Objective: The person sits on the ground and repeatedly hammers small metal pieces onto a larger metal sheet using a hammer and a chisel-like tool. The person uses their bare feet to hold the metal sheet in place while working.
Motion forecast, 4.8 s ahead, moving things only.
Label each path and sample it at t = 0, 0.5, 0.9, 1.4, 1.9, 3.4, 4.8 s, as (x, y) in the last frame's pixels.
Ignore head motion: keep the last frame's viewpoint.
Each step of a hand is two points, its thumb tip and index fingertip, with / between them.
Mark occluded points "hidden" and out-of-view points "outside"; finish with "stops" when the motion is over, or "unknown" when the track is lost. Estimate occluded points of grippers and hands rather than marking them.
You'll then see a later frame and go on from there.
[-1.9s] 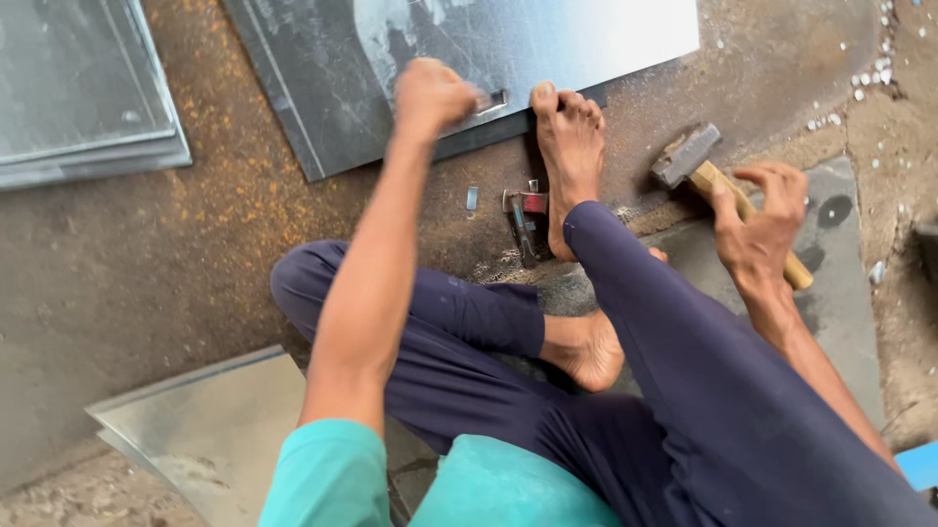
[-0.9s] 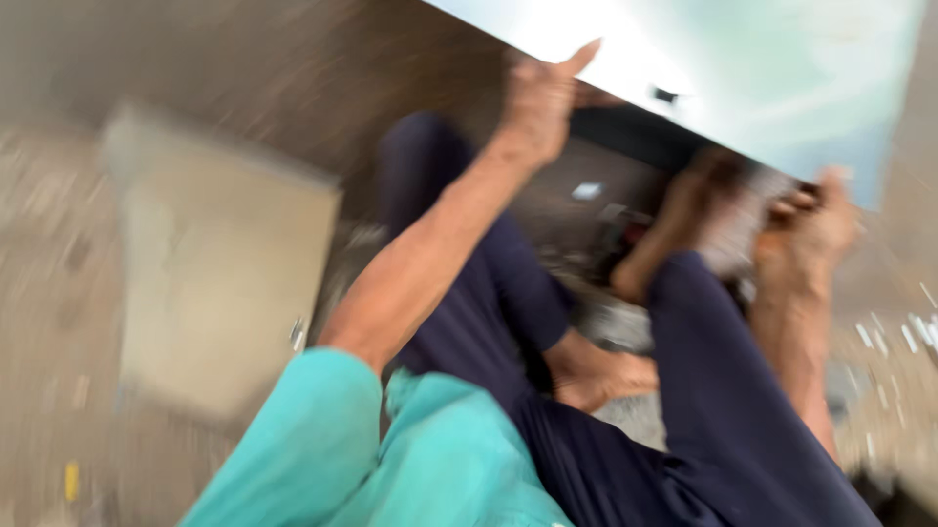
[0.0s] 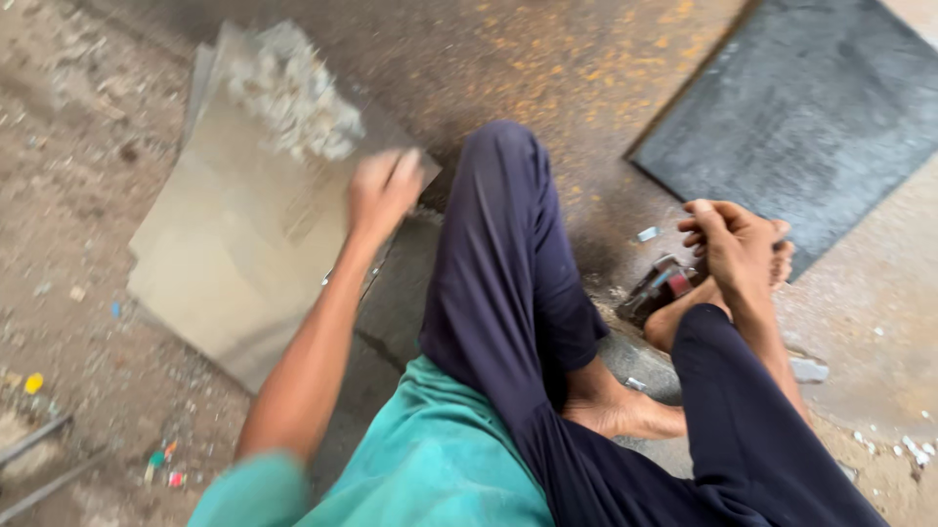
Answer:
galvanized metal sheet: outside outside outside (712, 17) (859, 140) (933, 167) (933, 167)
wooden-handled hammer: (806, 373) (806, 373) (806, 373) (806, 373) (806, 373) (839, 386) (863, 298)
short red chisel: (676, 281) (676, 281) (676, 281) (676, 281) (676, 281) (713, 168) hidden
left hand: (410, 165)/(407, 188) outside outside unknown
right hand: (701, 205)/(690, 208) (730, 222)/(716, 221) (748, 219)/(732, 217) outside (900, 264)/(881, 269) (817, 375)/(830, 359) (820, 337)/(803, 335)

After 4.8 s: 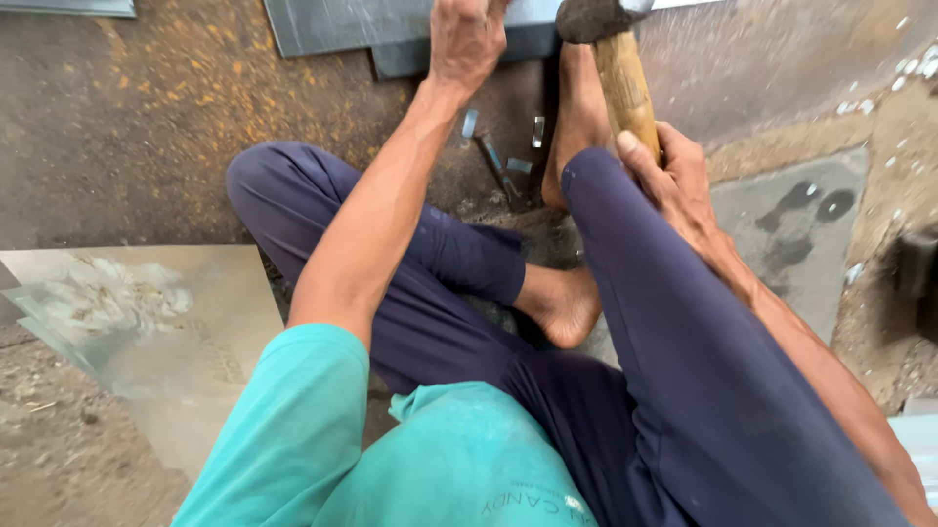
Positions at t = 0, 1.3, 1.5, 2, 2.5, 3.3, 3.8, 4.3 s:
wooden-handled hammer: (623, 81) (667, 46) (891, 47) (644, 79) (574, 78) (669, 57) (821, 87) (710, 47)
short red chisel: hidden (525, 18) (534, 17) (491, 67) (413, 137) stops
thin steel chisel: (498, 171) (498, 171) (498, 171) (498, 171) (508, 194) (507, 3) (534, 20) (481, 11)
right hand: (632, 139)/(630, 139) (643, 105)/(636, 133) (593, 40)/(591, 44) (636, 139)/(643, 166) (595, 122)/(611, 151) (641, 127)/(640, 169) (678, 146)/(671, 166) (673, 126)/(670, 166)

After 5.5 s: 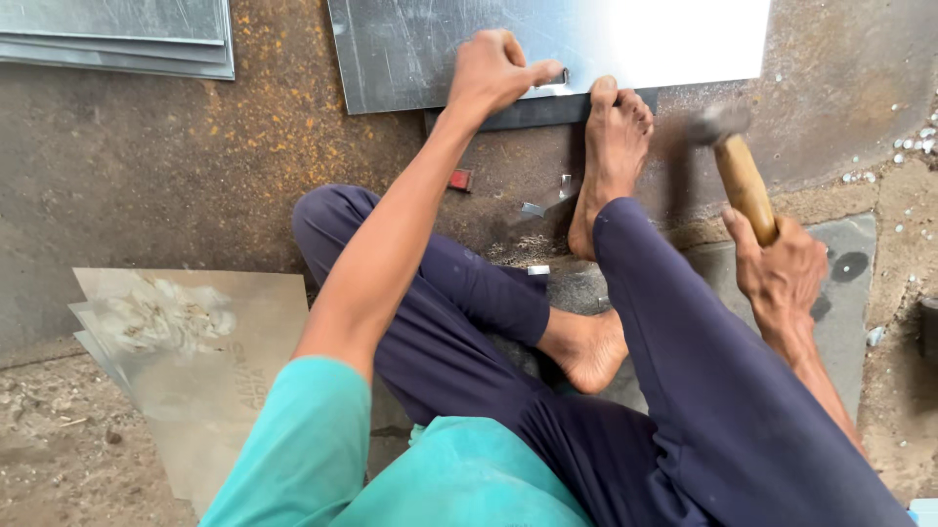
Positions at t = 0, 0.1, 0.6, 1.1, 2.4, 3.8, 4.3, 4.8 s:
galvanized metal sheet: (545, 37) (545, 37) (545, 37) (545, 37) outside (213, 385) stops
galvanized metal sheet: (110, 21) (110, 21) (110, 21) (110, 21) (110, 21) (110, 21) (110, 21) (55, 71)
left hand: (549, 73)/(518, 74) (550, 68)/(519, 74) (538, 67)/(510, 68) (536, 66)/(505, 64) (307, 15)/(315, 7) (251, 144)/(216, 107) (249, 47)/(217, 59) outside
right hand: (730, 216)/(759, 240) (736, 228)/(773, 239) (659, 170)/(643, 181) (594, 71)/(596, 92) (649, 11)/(635, 22) (516, 147)/(511, 117) (511, 139)/(507, 118) (482, 108)/(472, 83)

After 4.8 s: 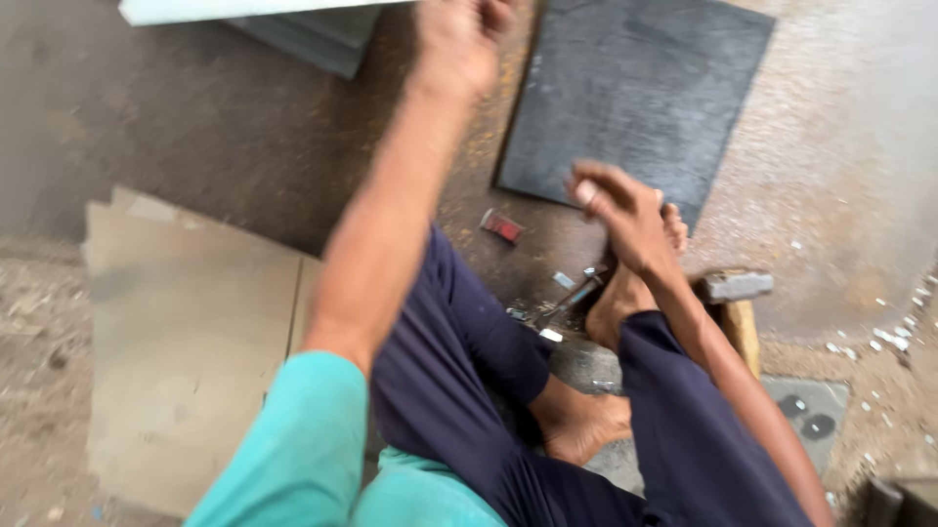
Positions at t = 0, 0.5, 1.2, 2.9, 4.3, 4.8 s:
galvanized metal sheet: (278, 7) (654, 123) (675, 156) (710, 144) stops
wooden-handled hammer: (739, 319) (739, 319) hidden (736, 251) (785, 224) (758, 254)
short red chisel: (503, 227) (503, 227) (503, 227) hidden (642, 178) (645, 195)
left hand: outside/(531, 3) (531, 153)/(535, 165) (530, 166)/(510, 197) (640, 156)/(626, 164) (643, 180)/(647, 163) (648, 178)/(661, 169)
right hand: (594, 186)/(584, 164) (800, 193)/(774, 202) (744, 224)/(741, 230) (742, 290)/(720, 306) (738, 279)/(722, 292) (728, 278)/(709, 300)

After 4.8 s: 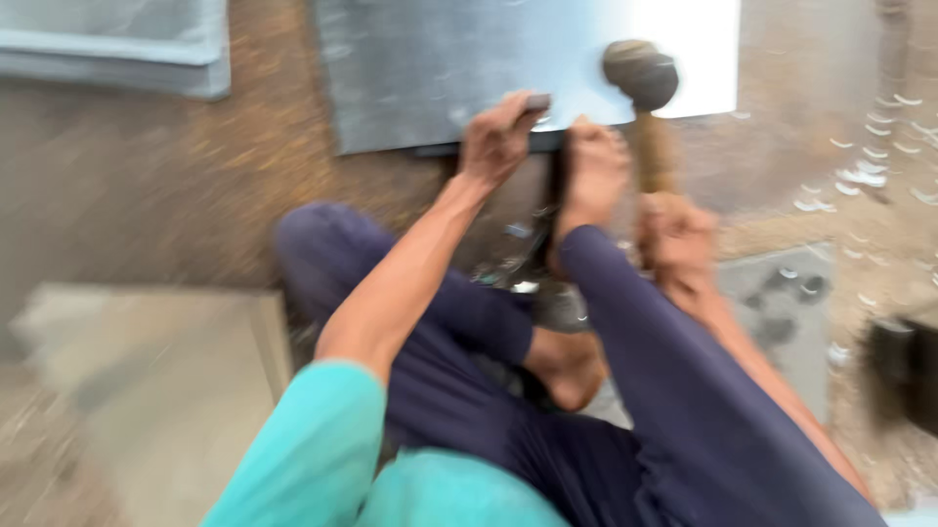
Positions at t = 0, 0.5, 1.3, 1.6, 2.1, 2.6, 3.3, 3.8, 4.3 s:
wooden-handled hammer: (651, 129) (868, 135) (568, 126) (629, 112) (645, 105) (578, 126) (695, 126) (685, 135) (628, 161)
short red chisel: (535, 104) (526, 91) (478, 162) (525, 84) (527, 77) (503, 139) (471, 218) stops
thin steel chisel: (528, 256) (528, 256) (528, 256) (528, 256) (528, 256) (528, 256) (538, 57) (553, 75) (533, 79)
left hand: (523, 87)/(533, 73) (525, 97)/(518, 77) (483, 170)/(482, 167) (524, 98)/(515, 77) (519, 89)/(516, 65) (497, 198)/(483, 193) (536, 82)/(535, 67) stops
right hand: (624, 169)/(620, 195) (563, 116)/(588, 139) (585, 164)/(608, 199) (641, 167)/(636, 206) (639, 143)/(632, 182) (593, 166)/(616, 201) (694, 180)/(661, 218) (679, 191)/(652, 234) (634, 211)/(638, 216)

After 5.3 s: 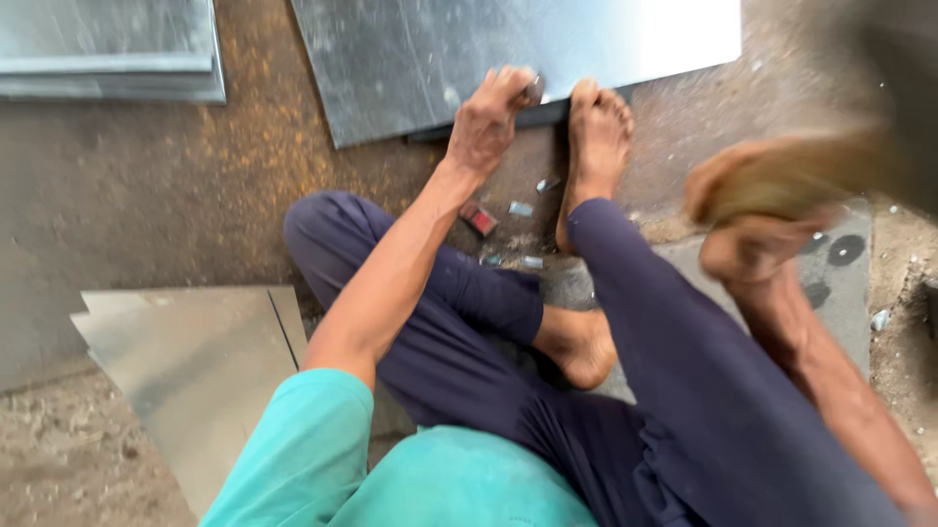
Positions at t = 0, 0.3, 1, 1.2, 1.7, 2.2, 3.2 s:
wooden-handled hammer: (821, 161) (643, 154) (713, 164) (708, 160) (705, 170) stops
thin steel chisel: (525, 88) (492, 79) (518, 213) stops
left hand: (521, 94)/(526, 85) (490, 85)/(493, 62) (502, 101)/(489, 86) (530, 99)/(484, 96) (500, 105)/(488, 103) (512, 94)/(517, 78) (533, 204)/(520, 159)
right hand: (648, 181)/(652, 203) (647, 206)/(652, 212) (718, 215)/(760, 208) (727, 208)/(757, 196) (680, 182)/(694, 172) (656, 90)/(659, 89) (648, 65)/(639, 74)

